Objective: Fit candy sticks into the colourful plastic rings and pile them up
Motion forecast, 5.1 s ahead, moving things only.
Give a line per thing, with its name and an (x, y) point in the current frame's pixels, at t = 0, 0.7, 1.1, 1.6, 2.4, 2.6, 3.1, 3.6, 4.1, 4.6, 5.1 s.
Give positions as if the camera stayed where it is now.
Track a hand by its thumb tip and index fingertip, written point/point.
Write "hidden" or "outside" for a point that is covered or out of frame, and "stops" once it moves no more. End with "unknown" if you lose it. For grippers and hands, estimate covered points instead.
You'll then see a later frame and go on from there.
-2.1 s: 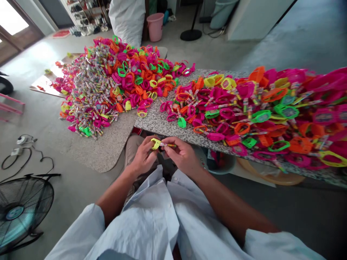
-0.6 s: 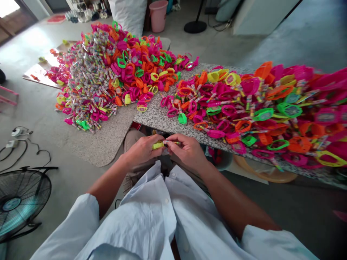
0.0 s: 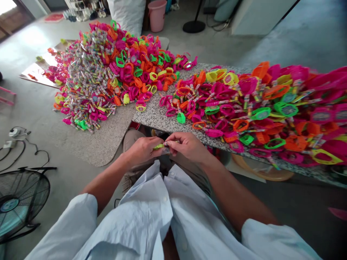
yellow plastic ring: (159, 147) (209, 92) (281, 70) (282, 76) stops
candy stick: (168, 144) (230, 94) hidden hidden hidden hidden hidden hidden hidden hidden hidden
yellow plastic ring: (140, 108) (140, 108) (140, 108) (130, 114) (124, 114) (122, 114) (133, 116) (147, 119) (149, 129) (144, 129) (144, 130)
candy stick: hidden hidden hidden hidden hidden hidden (143, 118) (152, 123) (155, 124) (156, 131) (155, 133)
left hand: (164, 149)/(160, 149) (156, 129)/(153, 118) (140, 110)/(139, 104) (132, 116)/(131, 112) (126, 120)/(125, 115) (126, 117)/(126, 117) (129, 115)/(136, 118) (142, 118)/(147, 123) (151, 134)/(152, 125) (150, 135)/(145, 129) (151, 136)/(147, 129)
right hand: (166, 144)/(166, 147) (226, 93)/(221, 93) (284, 67)/(282, 63) (147, 110)/(146, 109) (132, 103)/(133, 102) (132, 104)/(132, 103) (142, 123)/(141, 120) (148, 126)/(148, 125) (152, 129)/(154, 131) (153, 135)/(151, 132) (155, 135)/(149, 132)

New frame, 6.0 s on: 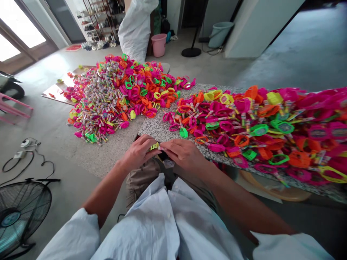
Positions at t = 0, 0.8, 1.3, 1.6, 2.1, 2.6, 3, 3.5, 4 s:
yellow plastic ring: (155, 146) (156, 149) (173, 118) (230, 91) hidden hidden hidden hidden hidden
candy stick: (162, 148) (163, 150) (183, 121) (239, 92) hidden hidden hidden hidden hidden
pink plastic ring: (125, 125) (125, 125) (125, 125) (123, 125) (114, 137) (105, 153) (116, 145) (142, 147) (146, 148)
candy stick: hidden hidden hidden hidden hidden hidden (128, 133) (152, 146) (158, 151)
left hand: (159, 152)/(157, 146) (160, 152)/(159, 149) (144, 132)/(140, 122) (122, 127)/(121, 122) (115, 140)/(114, 143) (106, 158)/(107, 157) (117, 151)/(117, 150) (147, 151)/(143, 150) (152, 154)/(149, 150)
right hand: (165, 150)/(160, 147) (166, 150)/(157, 147) (188, 122)/(185, 117) (238, 96)/(239, 91) (131, 123)/(132, 123) (128, 120)/(131, 120) (127, 136)/(129, 137) (152, 149)/(149, 146) (156, 152)/(152, 151)

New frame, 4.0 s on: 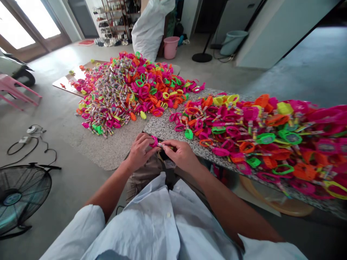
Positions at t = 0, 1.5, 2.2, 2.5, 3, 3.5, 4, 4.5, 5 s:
pink plastic ring: (154, 142) (156, 145) (158, 143) (204, 101) hidden hidden hidden hidden hidden
candy stick: (165, 146) (162, 145) (162, 142) (212, 106) hidden hidden hidden hidden hidden
orange plastic ring: (133, 116) (133, 116) (133, 116) (133, 116) (134, 118) (117, 129) (121, 143) (136, 139) (148, 133)
candy stick: hidden hidden hidden hidden hidden hidden hidden (143, 132) (158, 136)
left hand: (158, 148)/(156, 144) (161, 147)/(157, 144) (161, 146)/(162, 141) (144, 132)/(141, 122) (130, 119)/(133, 112) (118, 130)/(115, 131) (119, 143)/(123, 146) (136, 141)/(138, 139) (148, 131)/(154, 131)
right hand: (163, 147)/(159, 146) (162, 143)/(164, 150) (163, 141)/(163, 148) (212, 111)/(210, 108) (199, 101)/(199, 100) (132, 120)/(131, 120) (123, 120)/(123, 118) (144, 129)/(148, 127) (160, 138)/(163, 138)

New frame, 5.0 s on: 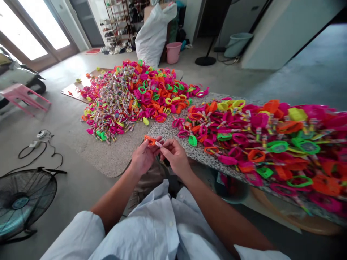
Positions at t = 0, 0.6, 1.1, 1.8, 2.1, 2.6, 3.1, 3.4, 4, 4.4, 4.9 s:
orange plastic ring: (150, 141) (157, 144) (160, 147) (162, 151) (161, 153) (161, 153) (160, 154) (162, 155) (162, 156) (171, 143) (224, 107)
candy stick: (160, 145) (166, 146) (170, 146) (174, 148) (172, 149) (171, 149) (170, 151) (171, 152) (171, 152) (182, 142) hidden
left hand: (149, 139)/(157, 139) (156, 143)/(162, 143) (162, 150)/(159, 151) (166, 152)/(165, 150) (167, 155)/(165, 153) (166, 154)/(163, 153) (166, 156)/(162, 154) (168, 157)/(164, 153) (168, 157)/(167, 155) (166, 153)/(161, 137) (144, 124)/(148, 118)
right hand: (162, 147)/(165, 147) (164, 150)/(165, 146) (170, 148)/(170, 146) (173, 149)/(169, 146) (171, 151)/(168, 149) (171, 149)/(168, 150) (168, 151)/(166, 152) (169, 154)/(167, 154) (169, 154)/(168, 155) (181, 142)/(180, 142) (225, 109)/(227, 105)

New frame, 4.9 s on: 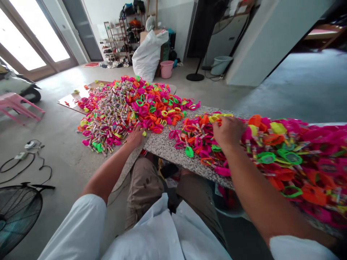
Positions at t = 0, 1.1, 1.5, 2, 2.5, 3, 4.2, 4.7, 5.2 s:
yellow plastic ring: (144, 134) (114, 163) (134, 160) (151, 165) (152, 166) (152, 165) (157, 167) (209, 121) hidden
candy stick: hidden (132, 141) (140, 155) (157, 161) (159, 163) (158, 162) (165, 164) (216, 122) hidden
left hand: (142, 135)/(145, 129) (120, 166)/(121, 170) (139, 164)/(139, 162) (155, 166)/(149, 168) (156, 167)/(152, 166) (155, 166)/(151, 165) (162, 169)/(161, 158) (125, 141)/(124, 140) (118, 139)/(120, 134)
right hand: (217, 122)/(218, 119) (134, 142)/(135, 142) (142, 160)/(144, 158) (161, 163)/(156, 161) (160, 161)/(165, 168) (160, 162)/(158, 164) (166, 162)/(165, 165) (215, 123)/(216, 121) (135, 139)/(132, 138)

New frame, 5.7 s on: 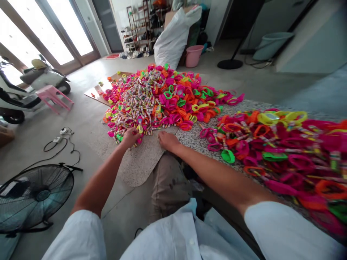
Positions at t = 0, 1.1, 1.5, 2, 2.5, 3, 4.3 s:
yellow plastic ring: (140, 129) (219, 176) (206, 167) (209, 167) (224, 181) (210, 180) (234, 195)
candy stick: hidden (212, 168) (208, 166) (207, 160) (208, 163) (209, 176) (214, 178)
left hand: (140, 134)/(137, 134) (193, 170)/(189, 165) (180, 148)/(187, 157) (185, 154)/(182, 152) (194, 171)/(195, 156) (189, 170)/(187, 163) (200, 180)/(204, 170)
right hand: (161, 139)/(159, 137) (208, 167)/(204, 163) (204, 167)/(200, 159) (201, 161)/(196, 155) (203, 162)/(198, 159) (204, 176)/(199, 171) (208, 176)/(203, 173)

